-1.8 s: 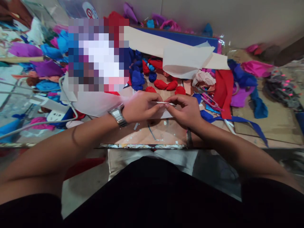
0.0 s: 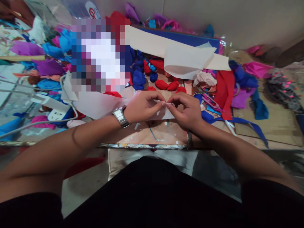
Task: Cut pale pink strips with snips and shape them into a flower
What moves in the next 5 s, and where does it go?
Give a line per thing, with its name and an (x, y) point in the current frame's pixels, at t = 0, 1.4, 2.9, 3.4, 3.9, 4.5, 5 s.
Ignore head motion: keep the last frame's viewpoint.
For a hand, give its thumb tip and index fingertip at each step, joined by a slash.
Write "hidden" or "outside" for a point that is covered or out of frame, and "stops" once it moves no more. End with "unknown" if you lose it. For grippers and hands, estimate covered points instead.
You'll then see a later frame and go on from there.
left hand: (166, 103)/(164, 105) (168, 103)/(163, 104) (164, 105)/(160, 110) (164, 105)/(162, 107) (164, 103)/(161, 107) (165, 103)/(161, 106) (168, 104)/(163, 106)

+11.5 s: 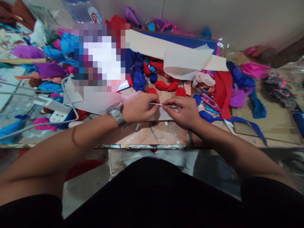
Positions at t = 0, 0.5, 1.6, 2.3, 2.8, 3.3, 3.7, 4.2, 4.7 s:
long pale pink paper strip: (108, 99) (110, 99) (156, 100) (115, 129) (100, 116) (128, 127) stops
left hand: (157, 107)/(157, 106) (160, 109)/(158, 108) (145, 101)/(140, 98) (102, 124)/(103, 124) (157, 104)/(160, 100) (164, 105)/(159, 109) (162, 106)/(159, 110) (163, 106)/(159, 110) (161, 106)/(161, 106)
right hand: (164, 107)/(162, 106) (163, 108)/(161, 106) (200, 76)/(198, 82) (171, 104)/(173, 104) (164, 105)/(165, 107) (166, 105)/(164, 104) stops

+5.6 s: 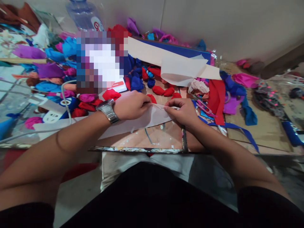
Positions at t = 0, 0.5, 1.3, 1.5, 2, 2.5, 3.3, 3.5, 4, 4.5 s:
long pale pink paper strip: (121, 127) (120, 130) (119, 130) (119, 130) (119, 129) (120, 133) (100, 117) (100, 117) (99, 117) (118, 130)
left hand: (151, 106)/(147, 108) (156, 111)/(153, 114) (158, 109)/(154, 113) (158, 109)/(155, 112) (159, 109)/(156, 113) (160, 111)/(156, 114) (161, 112)/(157, 113) (161, 111)/(157, 112) (161, 113)/(155, 115) (156, 112)/(152, 114)
right hand: (165, 107)/(165, 109) (160, 111)/(159, 110) (161, 111)/(159, 110) (161, 110)/(160, 109) (162, 110)/(159, 109) (162, 112)/(161, 112) stops

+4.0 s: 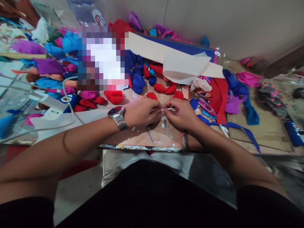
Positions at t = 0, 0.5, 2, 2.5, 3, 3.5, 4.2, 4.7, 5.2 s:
long pale pink paper strip: (101, 114) (119, 127) (120, 128) (120, 128) (101, 114) (122, 130) stops

